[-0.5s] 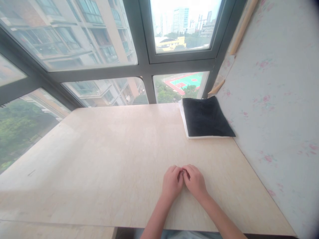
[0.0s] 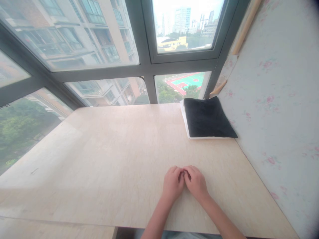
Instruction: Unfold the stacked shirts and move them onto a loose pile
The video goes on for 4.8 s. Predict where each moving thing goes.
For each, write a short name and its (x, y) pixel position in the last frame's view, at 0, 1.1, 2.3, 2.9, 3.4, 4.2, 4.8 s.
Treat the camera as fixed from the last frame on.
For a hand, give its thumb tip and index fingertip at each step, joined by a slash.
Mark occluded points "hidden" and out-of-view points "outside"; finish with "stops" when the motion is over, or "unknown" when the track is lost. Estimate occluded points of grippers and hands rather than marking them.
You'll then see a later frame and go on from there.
black shirt: (208, 119) (206, 119) (204, 128) (207, 125) (203, 166) (196, 164) (199, 162)
left hand: (182, 174)/(185, 175) (181, 175)/(183, 177) (180, 173)/(183, 173) (178, 168)/(180, 169) (178, 204)/(180, 188) (139, 176)/(141, 177) (162, 184)/(157, 174)
right hand: (187, 173)/(183, 172) (209, 123)/(212, 120) (207, 146)/(205, 144) (194, 145)/(196, 151) (177, 233)/(178, 238) (238, 174)/(236, 170) (198, 187)/(190, 181)

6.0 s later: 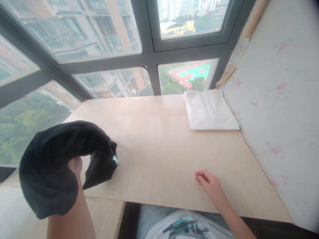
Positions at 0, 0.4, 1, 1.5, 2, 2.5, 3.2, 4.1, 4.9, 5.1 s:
black shirt: hidden (112, 156) (94, 170) stops
cream white shirt: (210, 111) (210, 111) (210, 111) (210, 111) (208, 111) (207, 112) (193, 150) (144, 135) (115, 131) (108, 130)
right hand: (198, 176)/(195, 176) (197, 175)/(194, 176) (199, 164)/(196, 165) (211, 116)/(212, 115) (204, 109)/(205, 108) (206, 125)/(205, 125) (173, 190)/(171, 193) (211, 165)/(208, 166) stops

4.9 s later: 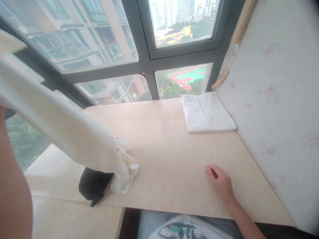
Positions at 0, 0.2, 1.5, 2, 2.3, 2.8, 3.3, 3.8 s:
cream white shirt: (113, 137) (107, 136) (122, 155) stops
white shirt with black logo: (207, 113) (207, 113) (200, 111) (202, 111) (202, 111) (191, 111) (191, 126) (188, 126)
right hand: (207, 169)/(206, 171) (208, 169)/(206, 171) (203, 111)/(204, 113) (202, 113)/(202, 113) (203, 111)/(203, 113) (202, 146)/(202, 149) (206, 140)/(206, 137) (200, 146)/(200, 148)

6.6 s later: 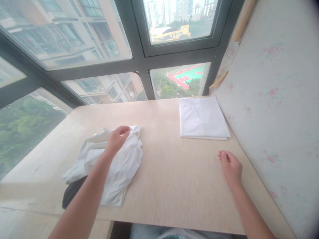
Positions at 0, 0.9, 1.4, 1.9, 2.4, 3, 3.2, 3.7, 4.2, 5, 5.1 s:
white shirt with black lettering: (202, 119) (202, 119) (201, 118) (201, 118) (201, 118) (202, 118) (202, 118) (197, 119) (194, 139) (190, 142) (184, 142)
left hand: (131, 133)/(133, 132) (169, 159)/(169, 163) (177, 158)/(176, 162) (177, 158)/(176, 162) (177, 158)/(176, 162) (177, 158)/(176, 162) (177, 158)/(176, 162) (177, 158)/(176, 162) (177, 158)/(176, 161) (178, 161)/(172, 150) (178, 164)/(170, 150)
right hand: (223, 154)/(220, 154) (217, 141)/(216, 138) (199, 119)/(200, 120) (198, 115)/(199, 116) (198, 116)/(199, 116) (198, 115)/(200, 116) (198, 115)/(199, 116) (201, 126)/(202, 127) (202, 174)/(201, 176) (192, 157)/(184, 153) (181, 162)/(174, 163)

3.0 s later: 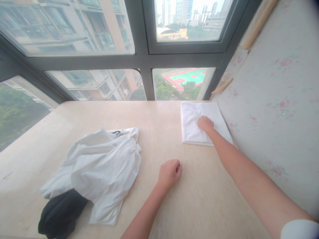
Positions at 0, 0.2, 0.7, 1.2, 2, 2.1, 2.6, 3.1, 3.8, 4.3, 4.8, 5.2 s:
white shirt with black lettering: (203, 123) (203, 124) (202, 125) (199, 147) (198, 152) (192, 152) (187, 153) (185, 160) (168, 173) (169, 173) (168, 172) (167, 183)
left hand: (180, 166)/(178, 170) (180, 166)/(178, 170) (179, 166)/(178, 170) (180, 166)/(178, 170) (182, 170)/(175, 157) (182, 174)/(174, 158) (175, 181)/(175, 169) (183, 192)/(180, 189) (141, 187)/(140, 196) (143, 187)/(141, 195) (145, 185)/(145, 189) (147, 175)/(147, 180)
right hand: (200, 120)/(201, 121) (200, 120)/(200, 121) (206, 132)/(206, 133) (207, 185)/(206, 187) (203, 170)/(194, 165) (191, 176)/(183, 176) (195, 164)/(191, 160) (198, 133)/(198, 124) (187, 151)/(189, 142) (176, 124)/(174, 120) (171, 180)/(172, 176) (192, 184)/(186, 180)

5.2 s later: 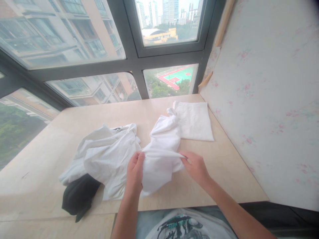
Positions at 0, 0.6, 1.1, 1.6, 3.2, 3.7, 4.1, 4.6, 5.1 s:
white shirt with black lettering: (160, 157) (167, 147) (165, 127) (154, 134) (141, 130) (156, 166) (162, 160) (135, 159) (103, 159)
left hand: (144, 152)/(145, 158) (132, 151)/(134, 138) (133, 150)/(131, 137) (92, 141)/(91, 139) (80, 123)/(86, 121) (141, 151)/(143, 148) (171, 160)/(163, 139) unknown
right hand: (181, 157)/(177, 156) (159, 70)/(158, 85) (173, 50)/(164, 60) (171, 57)/(166, 66) (134, 17)/(133, 22) (151, 159)/(144, 158) (202, 146)/(199, 146) (201, 149)/(197, 148) (201, 149)/(197, 148)

